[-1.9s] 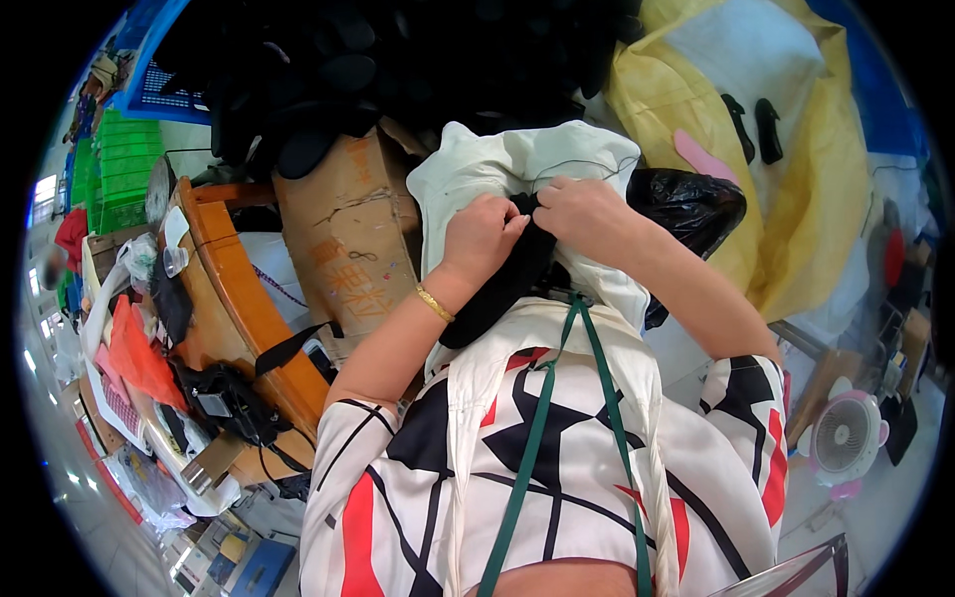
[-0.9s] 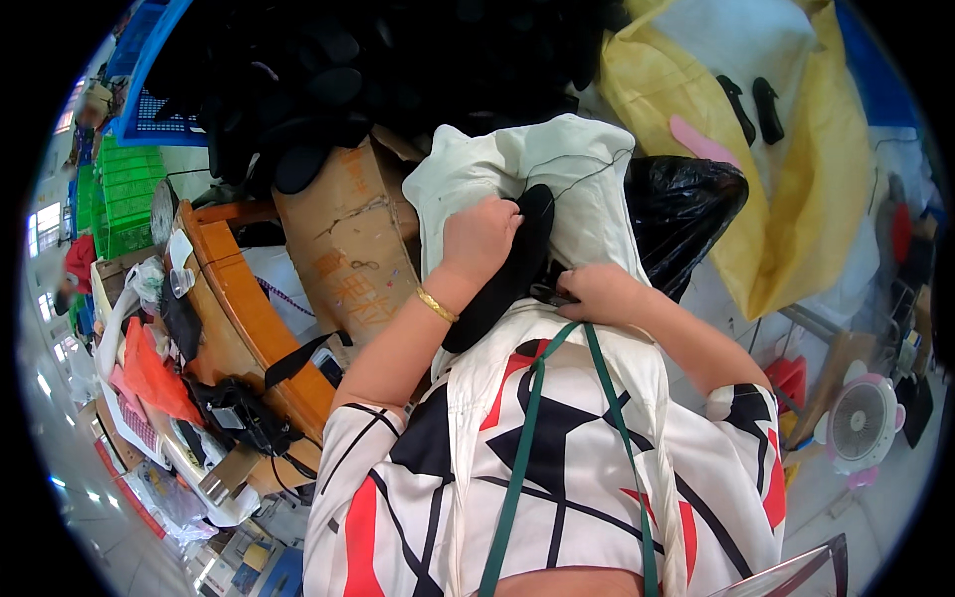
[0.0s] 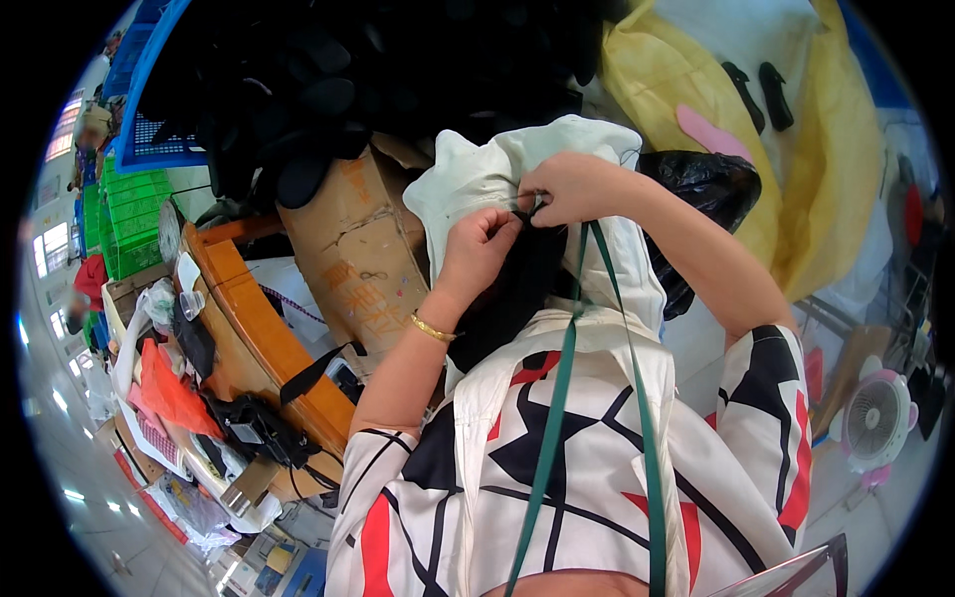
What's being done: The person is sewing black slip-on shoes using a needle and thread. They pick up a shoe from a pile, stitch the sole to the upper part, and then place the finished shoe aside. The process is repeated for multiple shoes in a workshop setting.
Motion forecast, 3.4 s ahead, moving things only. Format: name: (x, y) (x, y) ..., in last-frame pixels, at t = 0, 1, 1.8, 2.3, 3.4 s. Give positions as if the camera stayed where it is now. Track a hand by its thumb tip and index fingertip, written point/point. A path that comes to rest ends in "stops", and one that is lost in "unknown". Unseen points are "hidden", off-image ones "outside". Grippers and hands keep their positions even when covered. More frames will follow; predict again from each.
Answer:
small thread snips: (530, 200) (529, 252) (528, 253) (527, 255) (556, 297)
needle with black thread: hidden (564, 177) (569, 181) (568, 182) (540, 184)
left hand: (516, 225)/(517, 227) (505, 232)/(510, 236) (504, 240)/(509, 243) (506, 239)/(511, 243) (485, 241)/(492, 254)
right hand: (542, 219)/(534, 204) (541, 267)/(557, 258) (552, 262)/(551, 250) (557, 263)/(550, 253) (578, 221)/(570, 206)

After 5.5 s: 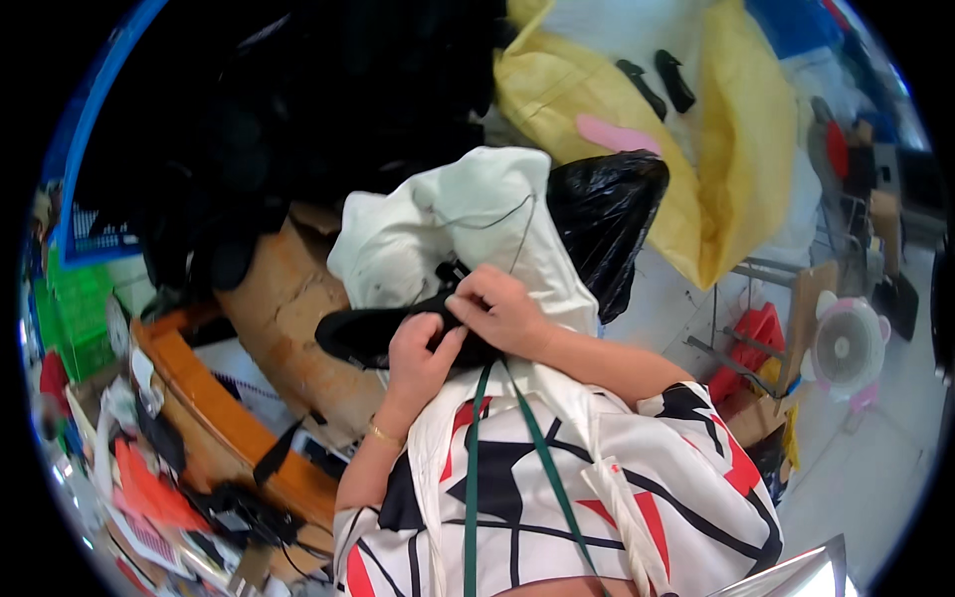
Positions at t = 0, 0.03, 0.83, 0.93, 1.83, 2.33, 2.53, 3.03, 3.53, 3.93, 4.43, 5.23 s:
black slip-on shoe: (391, 334) (386, 334) (602, 64) stops
small thread snips: (490, 330) (490, 330) (490, 330) (490, 330) (490, 330) (490, 330) (490, 330) (470, 316) (454, 292) (438, 296) (438, 297) (475, 321)
needle with black thread: (510, 231) (511, 227) (506, 217) (504, 218) (483, 231) (481, 233) (478, 235) (490, 227) stops
small black bow: hidden hidden hidden hidden (430, 306) (434, 307) (428, 302) (391, 306) (398, 304) stops
left hand: (463, 332)/(436, 343) (460, 332)/(433, 343) (444, 271)/(440, 266) (449, 268)/(441, 266) (415, 302)/(408, 287) (358, 289)/(372, 294) (422, 308)/(427, 303) (394, 313)/(383, 304) (400, 315)/(387, 310) (405, 315)/(391, 314) (408, 322)/(396, 310) (395, 311)/(402, 316)
right hand: (458, 306)/(468, 299) (455, 306)/(464, 299) (579, 179)/(564, 192) (541, 211)/(531, 225) (448, 300)/(449, 292) (451, 301)/(453, 291) (447, 300)/(449, 288) (475, 323)/(488, 317) (442, 301)/(447, 296) (435, 304)/(451, 303) (439, 302)/(454, 302) (454, 310)/(460, 282)

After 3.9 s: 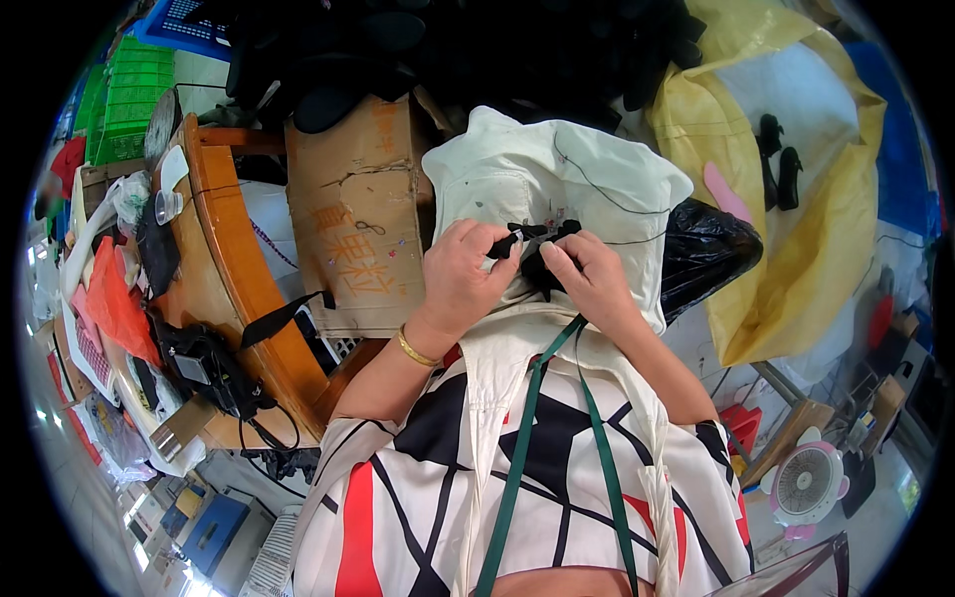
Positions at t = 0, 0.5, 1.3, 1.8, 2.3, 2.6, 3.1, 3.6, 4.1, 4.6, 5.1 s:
small thread snips: (549, 245) (548, 245) (569, 285) (566, 274) (563, 260) stops
needle with black thread: (621, 210) (622, 209) (621, 211) (620, 213) (622, 219) (625, 236) (630, 245) (618, 226) (611, 227) (608, 227) (600, 230)
small black bow: (516, 236) (520, 236) (506, 237) (531, 263) (534, 276) (540, 295) (573, 307) (563, 294) (562, 316) stops
left hand: (513, 245)/(503, 237) (511, 253)/(511, 236) (498, 236)/(499, 244) (527, 273)/(530, 269) (524, 282)/(531, 267) (530, 305)/(540, 291) (561, 303)/(568, 293) (545, 293)/(555, 276) (542, 313)/(554, 296) (545, 317)/(554, 301) (547, 319)/(554, 305)
right hand: (547, 251)/(553, 257) (550, 251)/(556, 257) (557, 265)/(570, 242) (552, 259)/(549, 257) (574, 283)/(563, 259) (591, 283)/(585, 291) (646, 261)/(640, 272) (603, 278)/(595, 274) (588, 309)/(574, 302) (583, 311)/(569, 304) (569, 313)/(563, 310)

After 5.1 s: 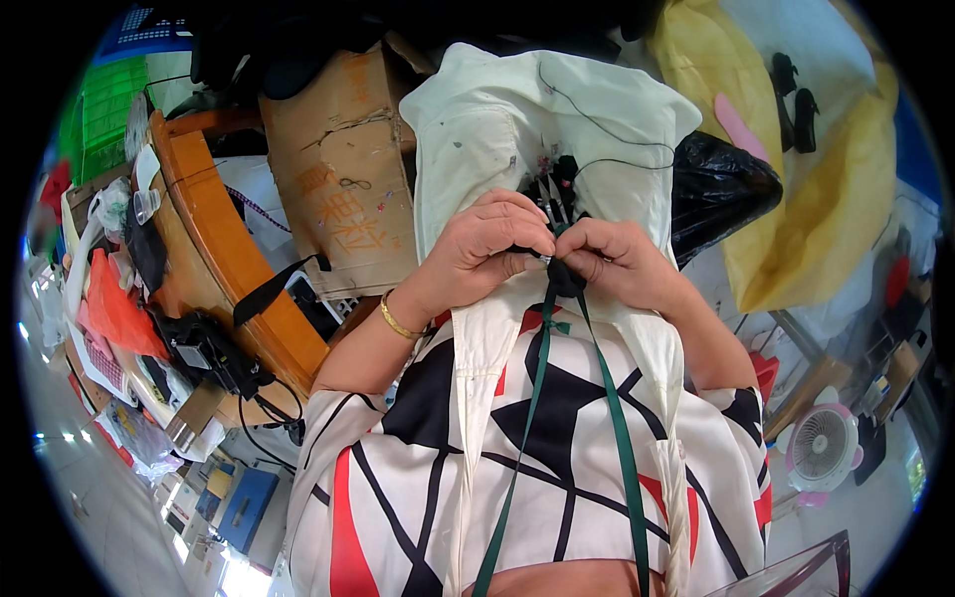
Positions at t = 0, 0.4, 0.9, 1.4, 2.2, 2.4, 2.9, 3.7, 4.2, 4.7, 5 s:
needle with black thread: (597, 164) (604, 163) (607, 158) (620, 164) (652, 169) (642, 163) (655, 174) (648, 161) (637, 158) (638, 162) (646, 170)
small black bow: (558, 272) (561, 261) (519, 229) (455, 164) (664, 129) (651, 126) (666, 139) (653, 117) (638, 111) (643, 120) (654, 136)
bunch of black shoes: hidden hidden hidden hidden hidden hidden (501, 105) (386, 100) (336, 176) (335, 149) (331, 134)
left hand: (539, 268)/(546, 252) (544, 264)/(548, 245) (539, 240)/(536, 221) (449, 172)/(443, 165) (472, 82)/(464, 90) (481, 53)/(467, 74) (491, 105)/(490, 103) (344, 116)/(340, 108) (286, 204)/(287, 203) (272, 119)/(265, 121) (507, 78)/(501, 78)
right hand: (566, 260)/(558, 257) (560, 236)/(546, 221) (529, 250)/(544, 247) (885, 249)/(880, 256) (681, 150)/(686, 146) (671, 146)/(675, 139) (682, 163)/(688, 152) (667, 139)/(675, 137) (653, 133)/(662, 128) (656, 144)/(665, 138) (672, 161)/(677, 149)

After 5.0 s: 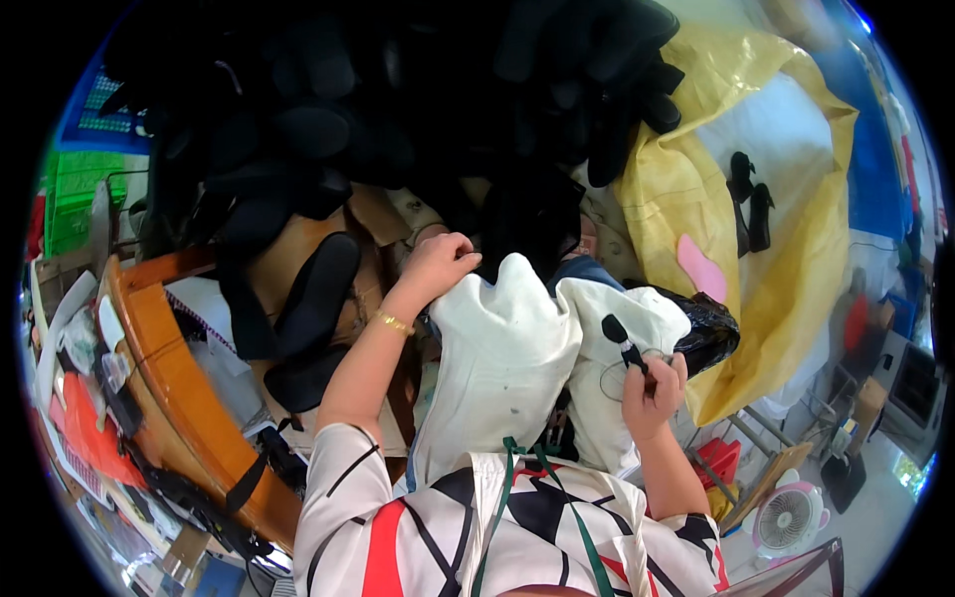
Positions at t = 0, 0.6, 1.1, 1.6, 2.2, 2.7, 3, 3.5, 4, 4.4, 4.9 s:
black slip-on shoe: hidden hidden hidden hidden (248, 330) (270, 368) (246, 435) (476, 466) (488, 427) (503, 422) (505, 423)
needle with black thread: (613, 381) (619, 387) (615, 388) (622, 382) (592, 361) hidden hidden hidden (596, 381) (583, 358) (573, 438)
small black bow: (624, 343) (634, 353) (630, 354) (637, 342) (593, 317) (569, 300) (542, 396) (582, 440) hidden hidden hidden
left hand: (475, 257)/(468, 252) (502, 243)/(479, 231) (491, 248)/(498, 238) (500, 245)/(498, 246) (271, 376)/(248, 355) (291, 372)/(280, 380) (272, 443)/(288, 435) (531, 475)/(517, 482) (490, 415)/(510, 405) (498, 403)/(513, 399) (501, 421)/(510, 420)
right hand: (638, 365)/(645, 360) (645, 376)/(655, 368) (641, 376)/(652, 369) (647, 365)/(656, 360) (610, 334)/(619, 336) (592, 316)/(602, 318) (575, 420)/(573, 408) (606, 456)/(605, 447) (547, 435)/(545, 430) (772, 428)/(767, 427) (606, 418)/(601, 412)

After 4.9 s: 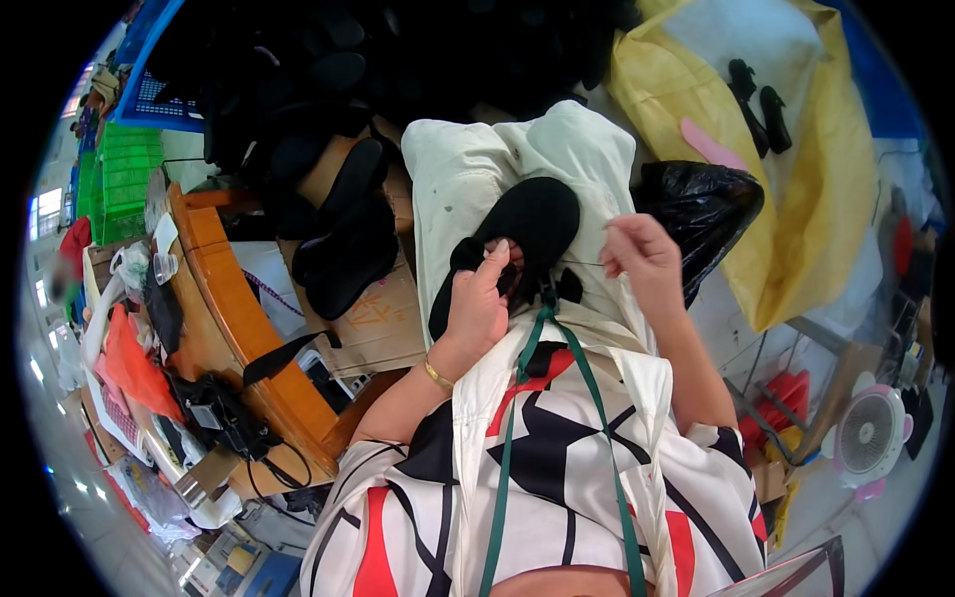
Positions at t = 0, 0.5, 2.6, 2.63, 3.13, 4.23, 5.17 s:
black slip-on shoe: (507, 246) (513, 249) (509, 260) (507, 258) (495, 203) (527, 223) (521, 214)
needle with black thread: (585, 264) (539, 240) (640, 235) (644, 236) hidden (614, 265) (620, 264)
left hand: (501, 240)/(513, 246) (514, 235)/(518, 237) (547, 263)/(552, 261) (549, 266)/(551, 268) (512, 277)/(508, 260) (531, 259)/(527, 261) (521, 255)/(530, 261)
right hand: (614, 234)/(608, 230) (553, 254)/(551, 247) (559, 237)/(562, 226) (555, 244)/(558, 232) (583, 229)/(578, 241) (811, 256)/(808, 248) (562, 279)/(554, 269)

